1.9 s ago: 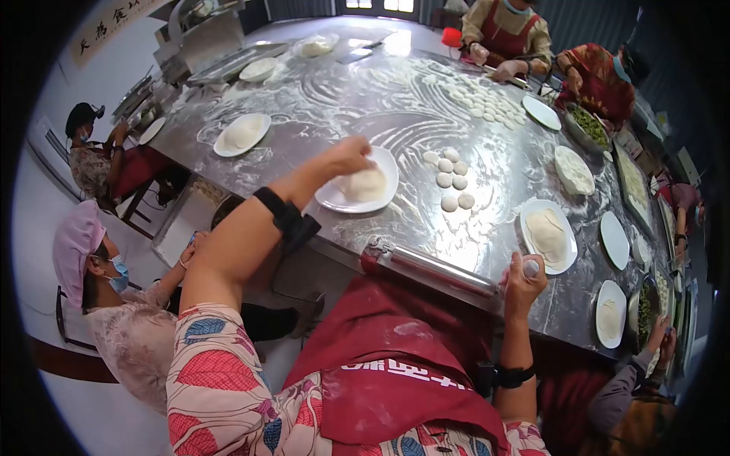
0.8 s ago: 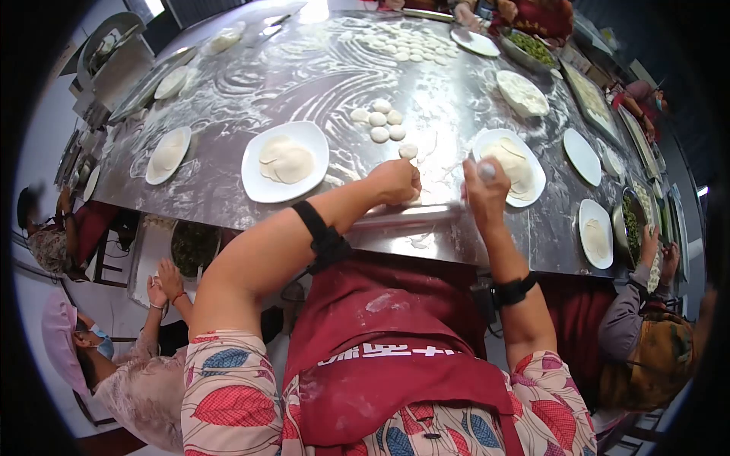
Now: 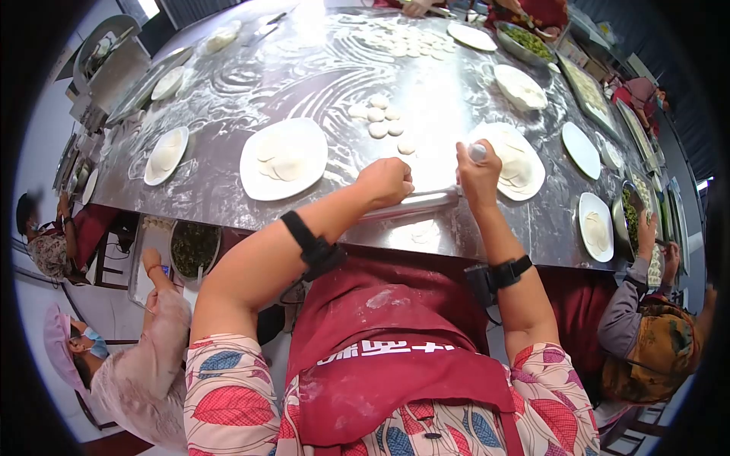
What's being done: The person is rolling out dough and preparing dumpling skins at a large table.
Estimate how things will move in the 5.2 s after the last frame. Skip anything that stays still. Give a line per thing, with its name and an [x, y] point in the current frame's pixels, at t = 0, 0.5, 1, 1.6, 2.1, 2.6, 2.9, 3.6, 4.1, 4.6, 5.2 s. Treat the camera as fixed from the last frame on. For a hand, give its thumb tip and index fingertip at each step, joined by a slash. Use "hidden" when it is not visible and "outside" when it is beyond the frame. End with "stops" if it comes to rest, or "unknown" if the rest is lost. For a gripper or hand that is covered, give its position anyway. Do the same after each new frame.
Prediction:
steel rolling pin with handle: [408, 204] [407, 203] [406, 200] [404, 214] [406, 218] [405, 209] [404, 237] [395, 234] [404, 235] [407, 208] [402, 237]
white dough piece: hidden hidden [412, 187] [413, 194] [417, 196] [415, 191] [412, 203] [334, 173] [284, 156] stops
white dough piece: [406, 146] [406, 146] [406, 146] [406, 146] [406, 146] [406, 146] [406, 146] [406, 146] [406, 157] [409, 179] [413, 209]
left hand: [406, 186]/[403, 185] [406, 189]/[404, 186] [405, 182]/[405, 181] [405, 192]/[402, 191] [411, 191]/[408, 188] [408, 191]/[406, 186] [406, 201]/[402, 189] [332, 124]/[330, 119] [406, 157]/[407, 145] [413, 195]/[412, 191] [404, 196]/[403, 194]
right hand: [460, 149]/[468, 157] [458, 146]/[466, 154] [453, 139]/[461, 146] [464, 162]/[473, 172] [467, 165]/[474, 173] [463, 156]/[470, 162] [476, 197]/[483, 207] [476, 193]/[483, 204] [476, 197]/[484, 205] [462, 156]/[470, 164] [473, 198]/[480, 205]

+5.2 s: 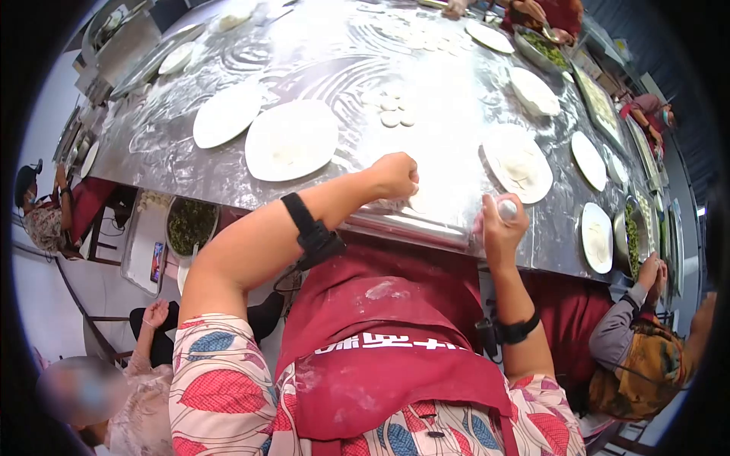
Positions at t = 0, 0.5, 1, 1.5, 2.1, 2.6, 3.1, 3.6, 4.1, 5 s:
steel rolling pin with handle: [408, 229] [407, 229] [407, 229] [408, 226] [410, 215] [412, 216] [410, 210] [408, 228] [403, 225] [412, 211]
white dough piece: [421, 202] [422, 198] [424, 196] [422, 195] [424, 193] [428, 194] [424, 193] [418, 194] [374, 170] [295, 134]
white dough piece: [390, 119] [390, 119] [390, 119] [390, 119] [390, 119] [390, 119] [390, 119] [390, 119] [390, 119] [420, 193]
left hand: [412, 188]/[411, 186] [409, 186]/[411, 184] [408, 188]/[410, 183] [414, 186]/[414, 182] [414, 192]/[412, 187] [417, 193]/[417, 188] [419, 188]/[418, 189] [415, 195]/[413, 181] [350, 108]/[357, 94] [424, 194]/[418, 187]
right hand: [483, 197]/[490, 205] [483, 195]/[491, 203] [482, 198]/[491, 205] [482, 180]/[490, 189] [481, 175]/[488, 185] [482, 172]/[489, 182] [481, 168]/[487, 178] [485, 193]/[493, 205] [486, 190]/[492, 201] [484, 167]/[493, 178]

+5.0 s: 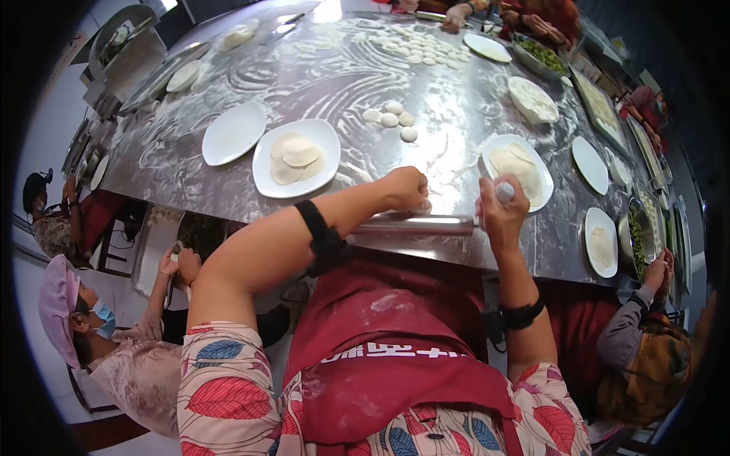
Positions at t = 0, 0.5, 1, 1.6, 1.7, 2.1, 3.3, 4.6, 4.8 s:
steel rolling pin with handle: [413, 225] [419, 212] [420, 210] [412, 220] [410, 240] [412, 227] [413, 216] [400, 235] [405, 235]
white dough piece: [421, 206] hidden hidden [423, 206] [422, 211] [423, 207] [426, 199] [300, 158] [300, 158]
left hand: [425, 208]/[419, 201] [422, 196]/[421, 194] [423, 196]/[422, 192] [418, 200]/[418, 196] [415, 201]/[415, 197] [414, 203]/[415, 198] [419, 199]/[419, 194] [301, 132]/[297, 118] [335, 108]/[328, 96]
right hand: [482, 179]/[490, 189] [470, 160]/[478, 169] [472, 161]/[479, 169] [477, 175]/[484, 182] [482, 200]/[489, 209] [478, 184]/[486, 193] [475, 165]/[481, 175] [485, 199]/[491, 211] [483, 201]/[491, 212]

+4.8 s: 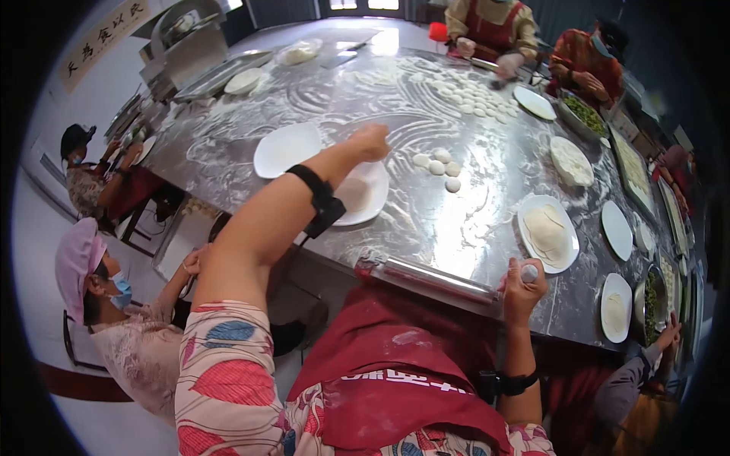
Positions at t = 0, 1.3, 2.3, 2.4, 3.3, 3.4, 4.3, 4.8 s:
steel rolling pin with handle: [436, 280] [448, 266] [442, 278] [440, 280] [440, 286] [446, 268] [443, 279] [442, 278]
white dough piece: [453, 184] hidden [452, 259] [453, 263] [456, 259] stops
left hand: [390, 149]/[384, 134] [455, 252]/[454, 247] [449, 248]/[451, 244] [446, 249]/[447, 246] [448, 254]/[448, 256] stops
right hand: [512, 259]/[518, 270] [510, 228]/[516, 239] [510, 247]/[517, 255] [510, 249]/[516, 258] [510, 260]/[517, 268] [510, 231]/[517, 241] [511, 251]/[517, 260] [511, 246]/[517, 254]

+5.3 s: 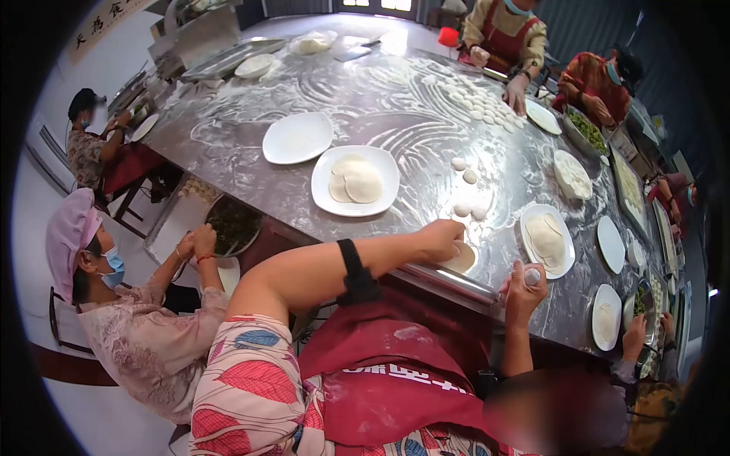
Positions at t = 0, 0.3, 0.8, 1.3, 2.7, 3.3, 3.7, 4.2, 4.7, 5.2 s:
steel rolling pin with handle: [445, 282] [438, 274] [445, 278] [455, 270] [449, 264] [447, 281] stops
white dough piece: [460, 256] [371, 181] [370, 168] stops
white dough piece: [462, 209] [462, 209] [461, 210] [463, 253] [459, 251] [459, 258] stops
left hand: [455, 251]/[457, 244] [382, 164]/[380, 152] [465, 209]/[461, 197] [469, 248]/[468, 246] [458, 246]/[457, 245] stops
right hand: [516, 262]/[520, 273] [516, 260]/[521, 271] [515, 261]/[522, 271] [519, 242]/[525, 254] [513, 233]/[518, 243] [515, 254]/[519, 265] [514, 259]/[520, 269] stops

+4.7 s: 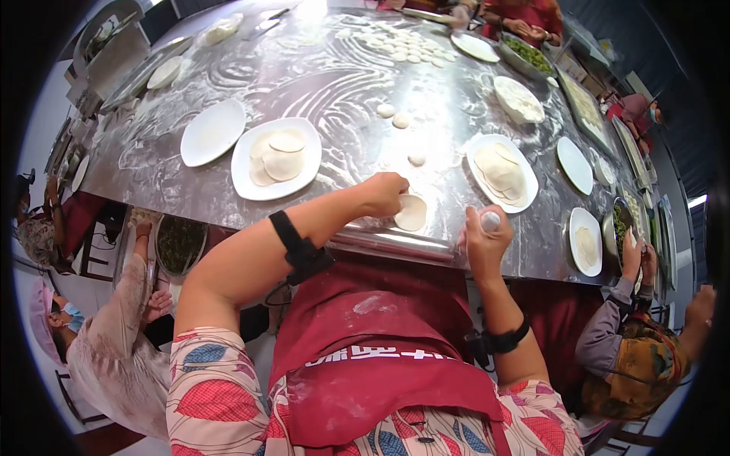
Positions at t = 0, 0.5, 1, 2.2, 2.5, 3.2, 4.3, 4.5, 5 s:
steel rolling pin with handle: [396, 243] [395, 245] [399, 243] [396, 232] [396, 234] [400, 213] [394, 242] [395, 212] [395, 212]
white dough piece: [411, 212] [408, 214] [408, 211] [282, 149] stops
white dough piece: [416, 158] [416, 158] [416, 158] [396, 205] [396, 206] hidden [407, 209] [409, 199] [410, 198]
right hand: [466, 202]/[475, 211] [467, 203]/[475, 213] [466, 199]/[475, 211] [468, 189]/[477, 201] [462, 181]/[470, 190] [453, 158]/[462, 168] [466, 200]/[474, 210] [455, 158]/[463, 166] [454, 157]/[462, 165]

